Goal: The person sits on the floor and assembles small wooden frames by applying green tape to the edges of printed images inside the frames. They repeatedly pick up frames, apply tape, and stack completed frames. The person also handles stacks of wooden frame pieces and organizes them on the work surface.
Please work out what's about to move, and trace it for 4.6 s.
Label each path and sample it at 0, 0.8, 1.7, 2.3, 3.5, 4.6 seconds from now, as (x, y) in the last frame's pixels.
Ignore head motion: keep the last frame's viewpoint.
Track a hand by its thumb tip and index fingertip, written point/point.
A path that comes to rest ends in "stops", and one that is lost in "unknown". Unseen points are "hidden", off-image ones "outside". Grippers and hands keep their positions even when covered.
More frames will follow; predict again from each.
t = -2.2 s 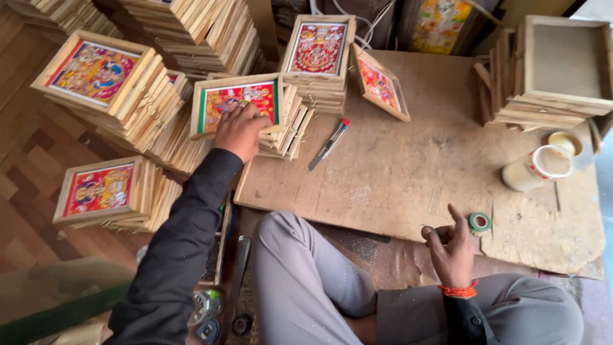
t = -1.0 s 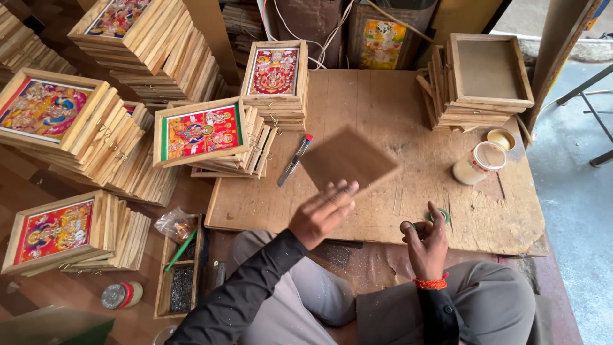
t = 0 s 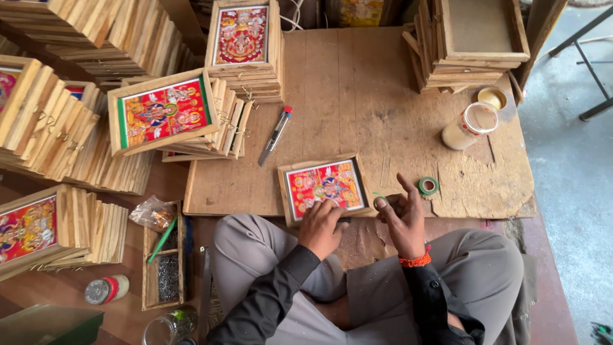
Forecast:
wooden frame with three-deity picture: (325, 189) (327, 201) (323, 200) (328, 194) (320, 197) (316, 196)
green tape roll: (392, 204) (381, 230) hidden hidden (372, 220) (368, 219)
left hand: (346, 224)/(343, 210) (355, 169)/(349, 168) (354, 172)/(349, 174) (342, 210)/(359, 201) (364, 172)/(357, 169) (347, 207)/(354, 205)
right hand: (380, 201)/(400, 175) (375, 227)/(378, 225) (373, 231)/(368, 213) (371, 232)/(372, 205) (365, 226)/(367, 199) (360, 223)/(364, 197)

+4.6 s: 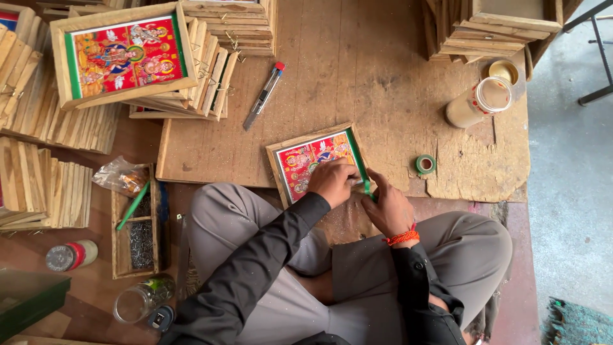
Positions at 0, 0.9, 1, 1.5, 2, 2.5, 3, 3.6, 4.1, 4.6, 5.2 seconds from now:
wooden frame with three-deity picture: (318, 167) (305, 136) (304, 148) (314, 167) (314, 168) (313, 168) (314, 168) (319, 171) (318, 174) (321, 164) (318, 163)
green tape roll: (373, 194) (387, 184) (386, 183) (377, 180) (373, 195) hidden hidden (371, 191) stops
left hand: (350, 180)/(357, 178) (293, 170)/(290, 164) (302, 182)/(299, 173) (365, 187)/(365, 184) (339, 134)/(334, 135) (339, 133)/(336, 134) (341, 132)/(338, 122) (327, 139)/(341, 132) (336, 155)/(353, 160) (308, 158)/(310, 144) (297, 172)/(300, 166)
right hand: (364, 198)/(370, 170) (378, 182)/(399, 152) (377, 180)/(396, 153) (369, 182)/(376, 162) (365, 192)/(370, 190) (364, 195)/(360, 178) (365, 192)/(358, 178) (366, 195)/(366, 165) stops

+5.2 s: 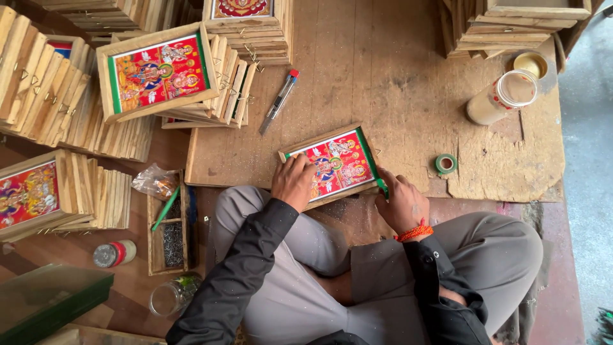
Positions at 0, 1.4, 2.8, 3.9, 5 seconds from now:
wooden frame with three-deity picture: (331, 167) (331, 164) (153, 62) (159, 67) (159, 67)
green tape roll: (384, 190) (388, 194) (415, 170) (422, 169) (400, 177)
left hand: (311, 176)/(314, 170) (369, 154)/(373, 151) (194, 92)/(188, 79) (304, 97)/(299, 97) (375, 175)/(377, 176)
right hand: (381, 197)/(378, 166) (383, 199)/(378, 166) (405, 168)/(424, 143) (411, 165)/(432, 141) (394, 177)/(394, 162)

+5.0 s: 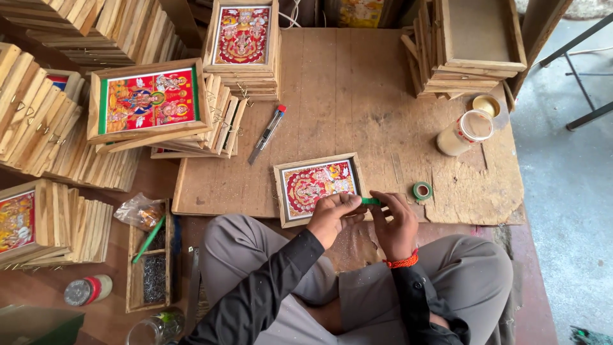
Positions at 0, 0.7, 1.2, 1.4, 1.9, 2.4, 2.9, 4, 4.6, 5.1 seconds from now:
green tape roll: (379, 203) (372, 222) (366, 218) (368, 219) (370, 220) (370, 220) (370, 218) (371, 225) (381, 218) (390, 211)
left hand: (357, 202)/(359, 203) (349, 162)/(347, 162) (353, 161)/(349, 157) (349, 160)/(349, 154) (343, 189)/(362, 199) (343, 169)/(351, 165) (401, 168)/(404, 164) (353, 211)/(355, 208) (315, 180)/(324, 173) (300, 216)/(301, 209)
right hand: (374, 203)/(373, 189) (367, 224)/(365, 206) (367, 225)/(362, 208) (367, 226)/(364, 205) (368, 226)/(370, 199) (372, 226)/(370, 199) (368, 228)/(370, 202) (371, 231)/(368, 198) (366, 236)/(376, 195) (380, 206)/(399, 180)

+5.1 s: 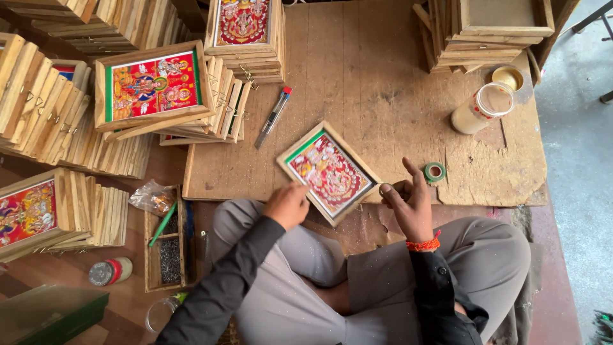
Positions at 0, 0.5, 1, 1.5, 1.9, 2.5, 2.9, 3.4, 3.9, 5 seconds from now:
green tape roll: (397, 192) (379, 190) (380, 188) (395, 214) (393, 211) (391, 207) stops
left hand: (305, 198)/(306, 191) (353, 209)/(338, 210) (366, 190)/(368, 192) (364, 142)/(359, 145) (368, 144)/(365, 144) (368, 144)/(368, 143) (370, 175)/(378, 178) (360, 155)/(369, 152) (369, 185)/(375, 174) (368, 191)/(375, 191)
right hand: (385, 187)/(406, 159) (381, 187)/(386, 167) (384, 185)/(387, 166) (389, 209)/(392, 207) (390, 213)/(384, 189) (391, 212)/(385, 191) (390, 209)/(391, 182) stops

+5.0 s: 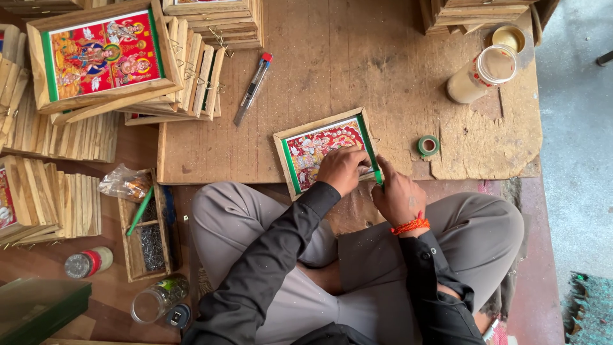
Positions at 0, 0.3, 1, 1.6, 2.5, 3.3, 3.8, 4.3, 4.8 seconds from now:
green tape roll: (379, 179) (381, 181) (378, 186) (398, 170) (393, 169) (391, 169) (390, 159) (383, 164) (378, 181)
left hand: (357, 165)/(364, 165) (361, 167)/(365, 166) (367, 144)/(365, 136) (274, 150)/(280, 138) (267, 34)/outside (284, 87)/(280, 87) (299, 190)/(300, 185) (377, 174)/(374, 161) (346, 112)/(343, 113)
right hand: (379, 187)/(380, 155) (381, 190)/(379, 157) (378, 197)/(382, 156) (387, 167)/(415, 133) (380, 168)/(406, 133) (382, 167)/(406, 134) (398, 161)/(403, 137) (384, 169)/(389, 155) (373, 180)/(375, 173)

